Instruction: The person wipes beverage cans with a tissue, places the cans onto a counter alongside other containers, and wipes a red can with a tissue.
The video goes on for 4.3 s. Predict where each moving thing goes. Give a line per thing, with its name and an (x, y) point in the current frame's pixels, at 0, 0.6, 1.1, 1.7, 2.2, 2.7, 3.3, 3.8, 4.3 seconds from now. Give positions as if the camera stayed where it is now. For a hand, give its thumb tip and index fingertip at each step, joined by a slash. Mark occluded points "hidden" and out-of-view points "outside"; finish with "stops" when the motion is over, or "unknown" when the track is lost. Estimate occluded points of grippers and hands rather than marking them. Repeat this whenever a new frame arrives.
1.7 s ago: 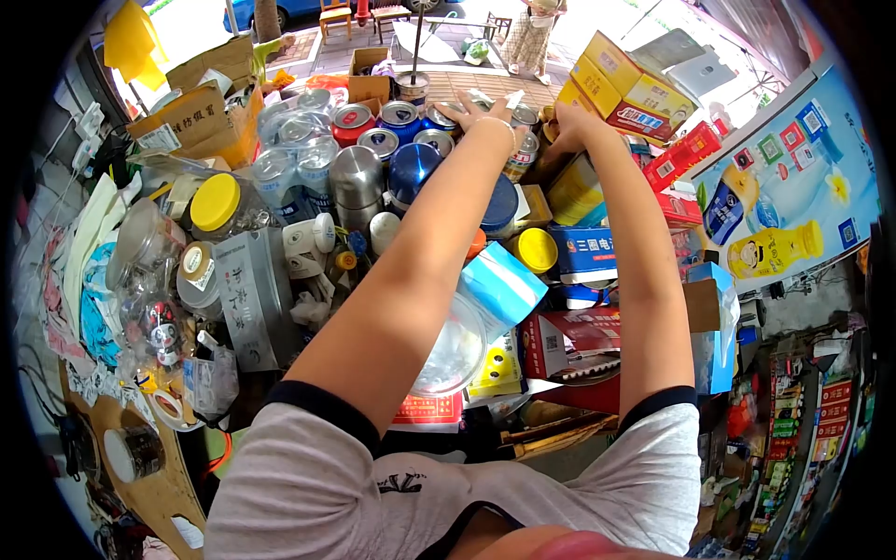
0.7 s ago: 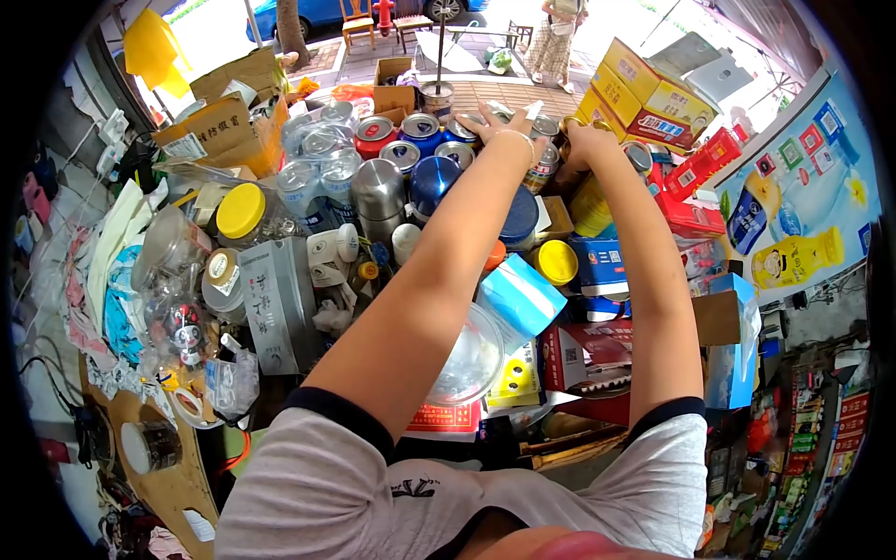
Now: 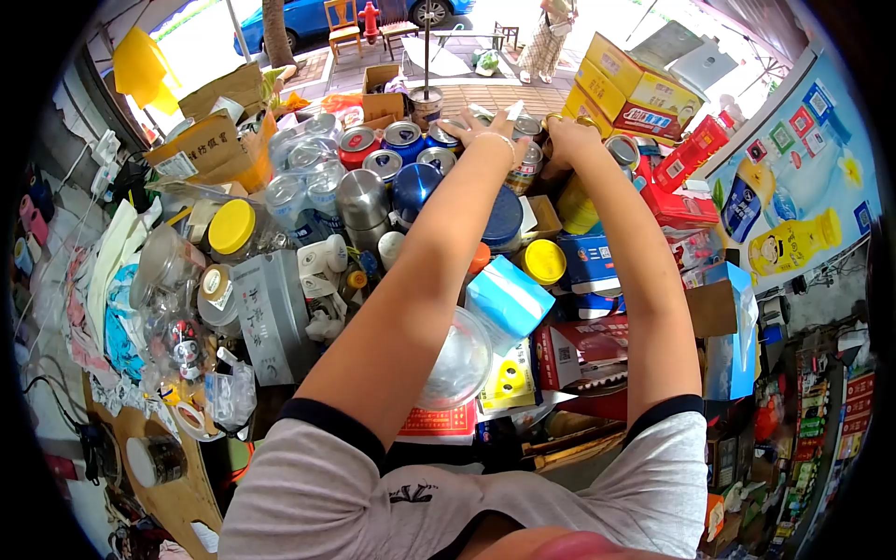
gold and black Budweiser can: hidden hidden hidden hidden hidden (632, 100) (693, 117) (686, 400) (474, 523)
white tissue: (514, 111) (513, 110) (513, 110) hidden hidden (514, 111) (548, 81) (532, 248) (477, 486)
right hand: (551, 175)/(557, 130) (608, 125)/(619, 125) (585, 154)/(604, 162) (601, 156)/(606, 164) (595, 144)/(611, 154) (640, 78)/(655, 86) (725, 83)/(716, 74) (727, 459)/(734, 355) (534, 510)/(552, 451)

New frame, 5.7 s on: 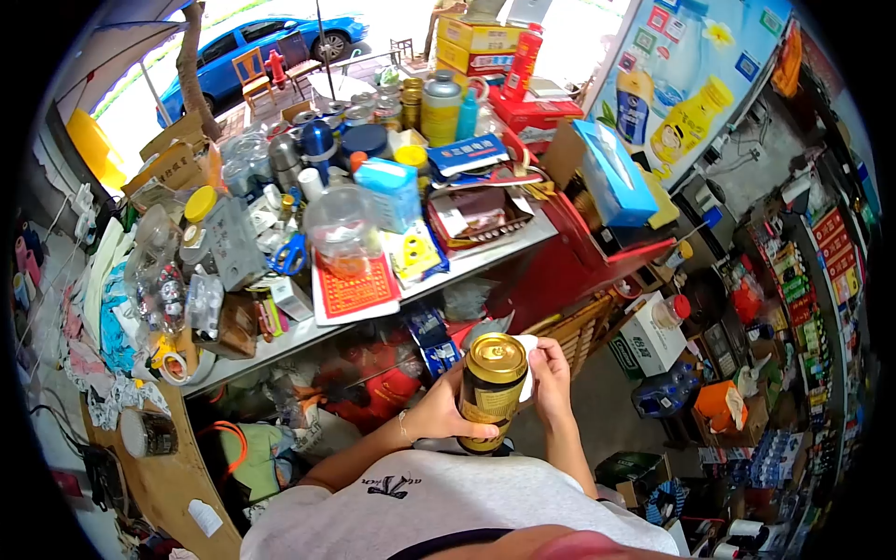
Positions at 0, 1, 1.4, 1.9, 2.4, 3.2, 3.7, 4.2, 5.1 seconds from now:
gold and black Budweiser can: (491, 392) (591, 435) (546, 469) (531, 491) (521, 474) (495, 510) (486, 511) (483, 528) (479, 524)
white tissue: (526, 361) (590, 431) (568, 450) (573, 487) (546, 479) (515, 515) (510, 506) (505, 510) (515, 505)
left hand: (496, 436)/(497, 361) (593, 453)/(595, 428) (550, 487)/(553, 457) (526, 505)/(529, 481) (508, 480)/(522, 462) (492, 520)/(498, 502) (480, 529)/(488, 506) (462, 541)/(485, 526) (461, 538)/(484, 513)
right hand: (531, 352)/(531, 342) (586, 432)/(579, 421) (578, 452)/(574, 443) (578, 496)/(578, 482) (543, 484)/(547, 476) (511, 524)/(511, 519) (513, 511)/(510, 513) (509, 515)/(505, 515) (528, 502)/(518, 493)

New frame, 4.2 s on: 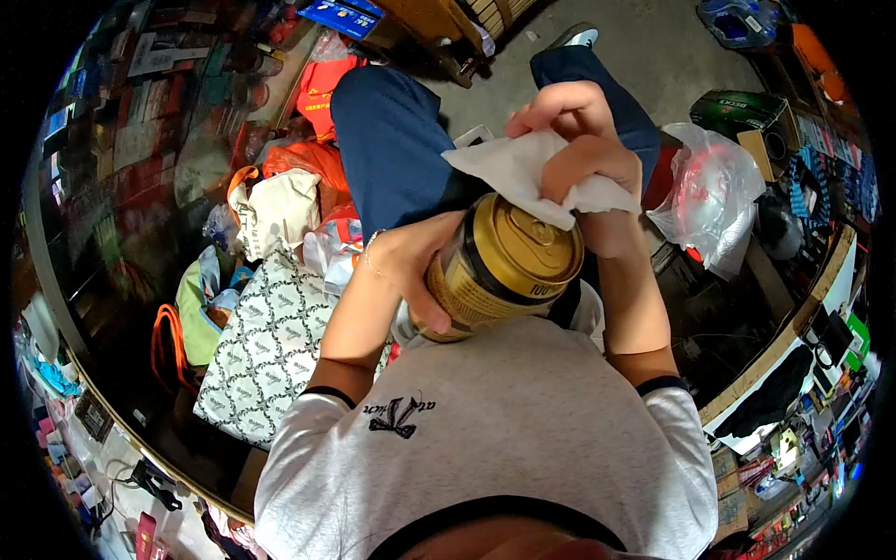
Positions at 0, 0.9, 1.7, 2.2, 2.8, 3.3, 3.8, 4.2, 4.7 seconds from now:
gold and black Budweiser can: (501, 266) (485, 254) (453, 215) (459, 213) (459, 223) (466, 230) (476, 223) stops
white tissue: (532, 174) (574, 146) (508, 194) (566, 184) (515, 201) (530, 208) (576, 185) (541, 219) (549, 234)
left hand: (437, 342)/(510, 254) (452, 316)/(485, 210) (457, 260)/(454, 176) (449, 262)/(449, 179) (455, 264)/(456, 181) (450, 268)/(457, 193) (457, 265)/(464, 185) (456, 268)/(462, 189) (458, 254)/(473, 188)
right hand: (555, 194)/(546, 200) (620, 124)/(563, 95) (515, 226)/(497, 184) (560, 189)/(549, 174) (523, 204)/(502, 190) (529, 221)/(516, 196) (569, 181)/(556, 168) (557, 192)/(536, 174) (531, 206)/(528, 186)

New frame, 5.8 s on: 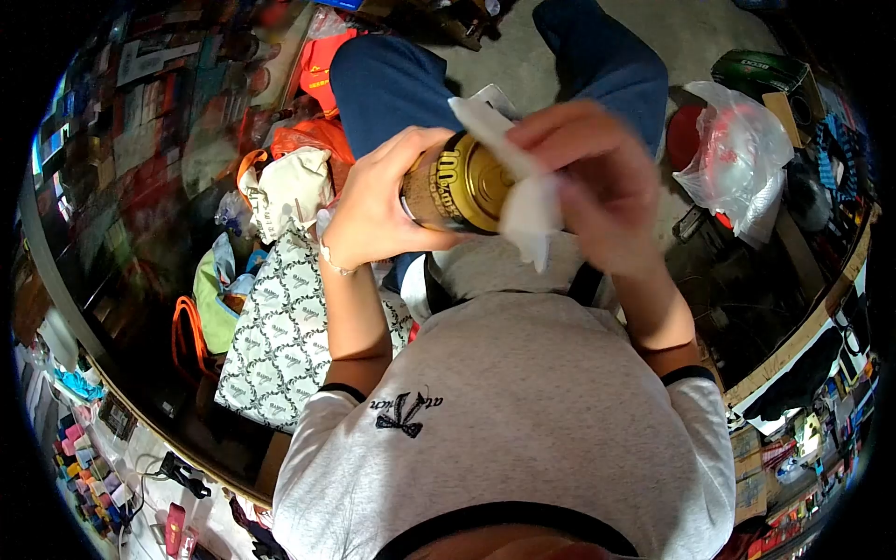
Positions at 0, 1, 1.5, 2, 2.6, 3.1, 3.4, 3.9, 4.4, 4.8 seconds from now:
gold and black Budweiser can: (459, 183) (478, 183) (472, 204) (470, 205) (462, 206) (466, 193) (462, 216) (479, 201) (474, 229) (448, 231)
white tissue: (521, 182) (598, 183) (548, 198) (546, 199) (524, 191) (537, 191) (563, 143) (563, 156) (521, 147) (517, 147)
left hand: (463, 228)/(455, 142) (463, 218)/(461, 141) (458, 243)/(472, 160) (454, 246)/(468, 164) (453, 245)/(466, 163) (463, 240)/(468, 149) (451, 275)/(460, 164) (454, 292)/(489, 181) (434, 298)/(503, 183) (378, 224)/(517, 244)
right hand: (532, 201)/(533, 158) (594, 167)/(595, 147) (544, 199)/(539, 184) (550, 190)/(540, 184) (529, 205)/(526, 196) (526, 271)/(518, 152) (597, 160)/(558, 115) (594, 179)/(534, 144) (576, 165)/(511, 145) (586, 175)/(508, 160)

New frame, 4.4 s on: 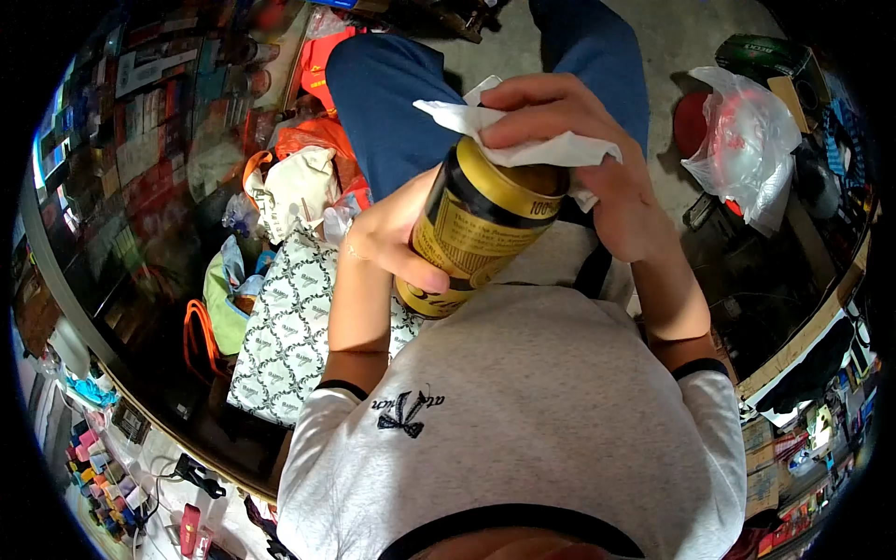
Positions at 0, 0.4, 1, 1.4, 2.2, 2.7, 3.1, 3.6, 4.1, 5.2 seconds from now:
gold and black Budweiser can: (476, 224) (450, 227) (439, 236) (439, 229) (423, 201) (434, 170) (442, 128) (485, 166) (470, 220) (320, 191)
white tissue: (518, 137) (514, 137) (507, 161) (510, 129) (481, 102) (572, 60) (519, 91) (490, 66) (490, 112) (523, 68)
left hand: (437, 295)/(505, 176) (379, 221)/(520, 238) (381, 215)/(496, 269) (373, 220)/(487, 262) (360, 187)/(501, 185) (374, 168)/(474, 135) (482, 163)/(397, 98) (490, 246)/(458, 111) (416, 194)/(537, 271) (274, 196)/(356, 114)
right hand: (577, 154)/(508, 136) (588, 164)/(506, 151) (559, 148)/(524, 188) (554, 126)/(508, 148) (520, 89)/(432, 102) (635, 63)/(568, 42) (537, 97)/(482, 89) (553, 74)/(495, 75) (524, 79)/(459, 110) (557, 76)/(511, 74)

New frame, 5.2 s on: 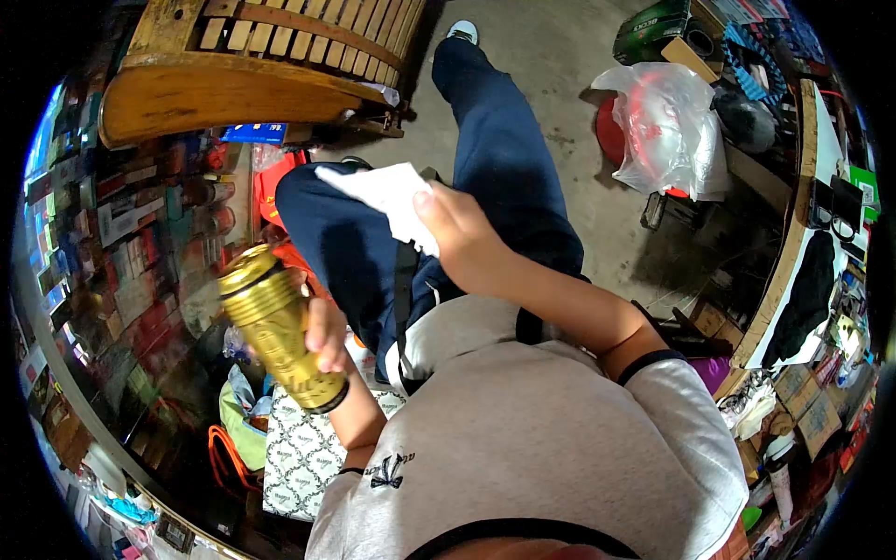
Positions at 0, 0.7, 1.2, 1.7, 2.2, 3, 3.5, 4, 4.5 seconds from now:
gold and black Budweiser can: (284, 330) (352, 342) (378, 285) (345, 301) (346, 299) (275, 215) (262, 234) (299, 241) (378, 245)
white tissue: (389, 199) (396, 246) (436, 185) (344, 222) (247, 207) (316, 295) (338, 256) (330, 251) (347, 187)
left hand: (255, 339)/(292, 271) (310, 353)/(379, 287) (313, 284)/(415, 244) (294, 312)/(373, 248) (313, 313)/(313, 196) (239, 262)/(289, 194) (267, 262)/(258, 215) (319, 261)/(278, 210) (389, 253)/(332, 194)
right hand: (412, 197)/(386, 203) (422, 246)/(385, 226) (473, 184)/(416, 163) (417, 247)/(368, 232) (315, 266)/(259, 236) (373, 334)/(330, 355) (380, 307)/(324, 269) (355, 283)/(300, 228) (362, 242)/(323, 147)

